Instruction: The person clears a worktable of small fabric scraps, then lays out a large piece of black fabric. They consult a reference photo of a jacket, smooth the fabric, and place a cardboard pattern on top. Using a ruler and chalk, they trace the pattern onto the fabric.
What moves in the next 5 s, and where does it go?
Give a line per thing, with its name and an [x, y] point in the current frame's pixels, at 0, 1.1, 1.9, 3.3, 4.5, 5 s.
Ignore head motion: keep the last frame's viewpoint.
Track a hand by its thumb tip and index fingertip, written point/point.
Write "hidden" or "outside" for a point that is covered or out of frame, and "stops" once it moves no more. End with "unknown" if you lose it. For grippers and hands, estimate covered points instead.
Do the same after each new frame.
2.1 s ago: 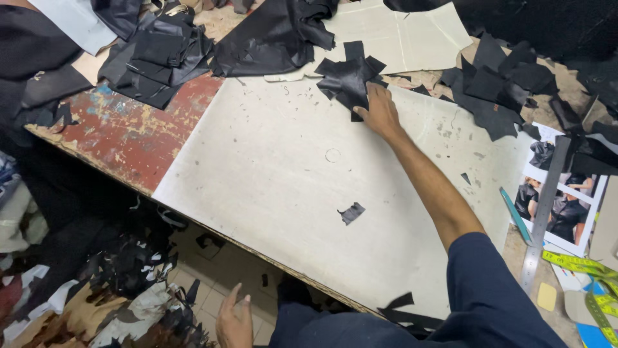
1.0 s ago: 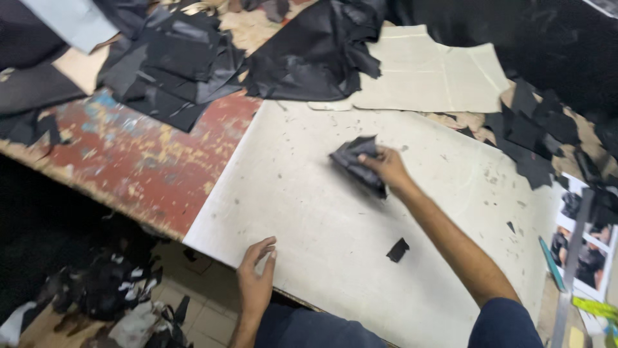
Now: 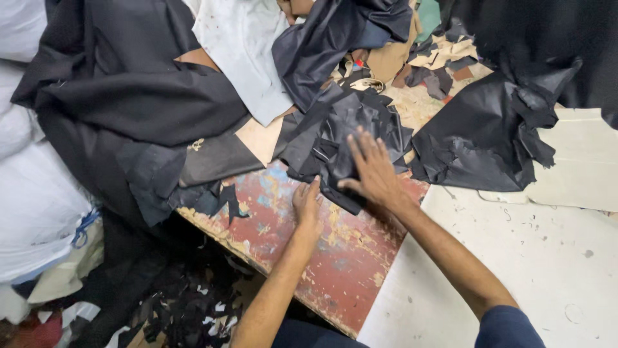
stack of cut black leather panels: [340, 143] [340, 171] [333, 208] [327, 171] stops
large black leather hide: [488, 130] [488, 130] [488, 130] [483, 132] [595, 337] [595, 337]
left hand: [318, 175]/[313, 178] [322, 169]/[335, 160] [360, 213]/[357, 185] [398, 250]/[403, 231] unknown
right hand: [340, 183]/[355, 135] [353, 208]/[331, 179] [359, 235]/[348, 223] [452, 187]/[449, 173] outside outside

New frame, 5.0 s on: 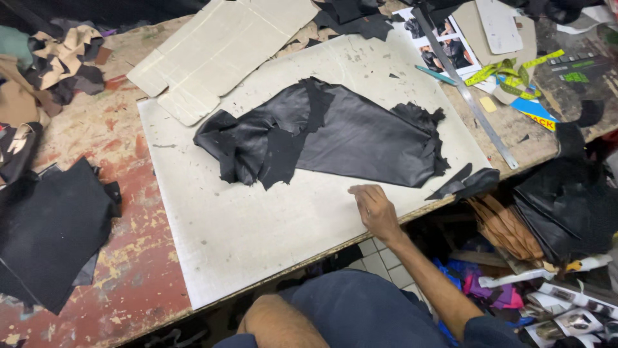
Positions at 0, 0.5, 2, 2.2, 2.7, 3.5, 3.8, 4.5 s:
large black leather hide: [323, 137] [323, 139] [371, 341] [357, 305] [340, 220] [309, 164] [306, 162] [298, 135]
left hand: outside [393, 334]/[401, 286] [285, 332]/[293, 340] [243, 309]/[251, 320] [212, 175]/[223, 173] [234, 216]/[214, 223] [233, 223]/[220, 231] [364, 118]/[361, 109]
right hand: [358, 198]/[351, 191] [298, 156]/[289, 147] [445, 290]/[445, 296] [459, 245]/[449, 245] [460, 144]/[450, 139] [431, 198]/[436, 180] [428, 198]/[432, 179] [452, 72]/[471, 55]

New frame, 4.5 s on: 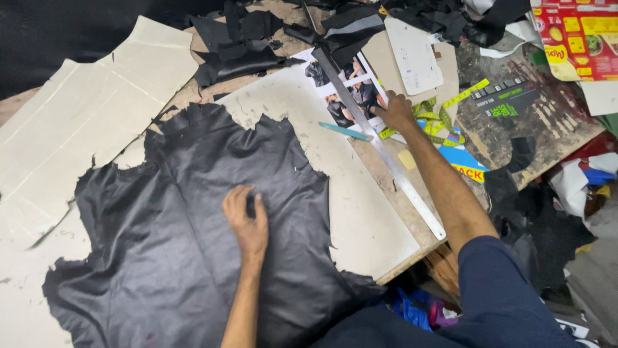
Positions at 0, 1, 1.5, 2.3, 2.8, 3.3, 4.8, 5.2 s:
jacket reference photo sheet: [345, 89] [451, 60] [303, 77] [285, 85] [286, 83] [287, 82] [277, 89] [282, 86]
left hand: [259, 197]/[252, 188] [287, 111]/[282, 106] [253, 122]/[269, 101] [265, 129]/[267, 126] stops
right hand: [370, 111]/[387, 90] [484, 39]/[483, 34] [350, 99]/[348, 92] [318, 110]/[319, 108] [321, 109]/[321, 108] [321, 108]/[320, 105] [334, 119]/[326, 105] [313, 119]/[322, 94]

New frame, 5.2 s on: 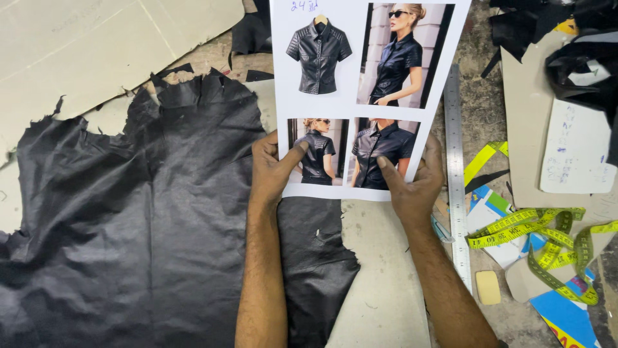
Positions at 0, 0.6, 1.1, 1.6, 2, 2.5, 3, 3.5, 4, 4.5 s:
jacket reference photo sheet: [359, 95] [376, 95] [385, 95] [387, 95] [385, 96] [382, 97] [380, 97] stops
left hand: [304, 145]/[309, 138] [307, 153]/[313, 142] [297, 155]/[309, 140] stops

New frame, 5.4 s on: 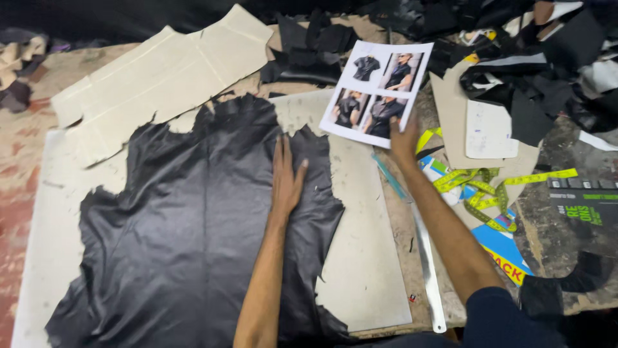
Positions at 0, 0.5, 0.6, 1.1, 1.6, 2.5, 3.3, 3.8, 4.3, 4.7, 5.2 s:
large black leather hide: [208, 237] [208, 237] [208, 237] [245, 216] [252, 243] [208, 131] [257, 200] [252, 205] [236, 210] stops
jacket reference photo sheet: [377, 93] [379, 108] [379, 108] [379, 108] [379, 108] [379, 108] [379, 108] hidden hidden hidden hidden
left hand: [306, 163]/[284, 138] outside outside [114, 347]/outside outside outside [136, 297]/[121, 299] [113, 329]/[78, 322] [381, 309]/[370, 261] [257, 240]/[248, 211] [179, 220]/[152, 203]
right hand: [389, 112]/[408, 96] [358, 317]/[360, 304] [358, 330]/[368, 320] [322, 337]/[327, 318] outside [365, 158]/[375, 125] [359, 274]/[365, 245] [372, 297]/[378, 271] [380, 306]/[382, 282] [309, 323]/[309, 284] [276, 273]/[263, 235]

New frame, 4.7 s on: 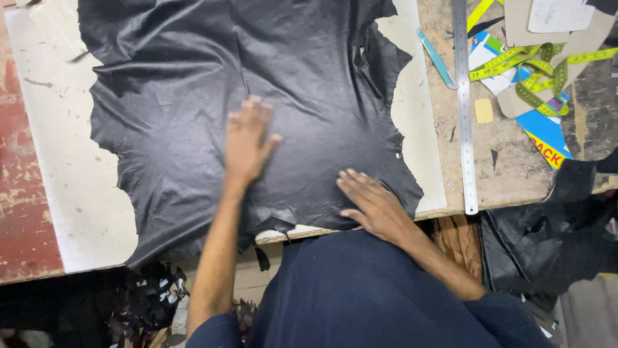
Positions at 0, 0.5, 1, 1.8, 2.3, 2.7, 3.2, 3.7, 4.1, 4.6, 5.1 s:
large black leather hide: [246, 116] [244, 109] [256, 110] [260, 117] [261, 123] [262, 125] [261, 119] [262, 119] [262, 114] [258, 104] [253, 115]
left hand: [280, 138]/[267, 105] [189, 121]/[154, 101] [351, 203]/[345, 159] [186, 194]/[150, 183] [185, 193]/[146, 182] [186, 193]/[148, 182] [185, 192]/[148, 182] [185, 192]/[149, 182] [157, 203]/[130, 199] [161, 222]/[135, 230] [151, 238]/[151, 240]
right hand: [341, 214]/[340, 179] [303, 171]/[286, 131] [342, 72]/[354, 33] [273, 223]/[252, 186] [303, 233]/[279, 195] [296, 221]/[279, 188] [273, 179]/[260, 143] [278, 179]/[261, 150] [282, 179]/[265, 153] [293, 160]/[289, 131] [255, 182]/[269, 138]

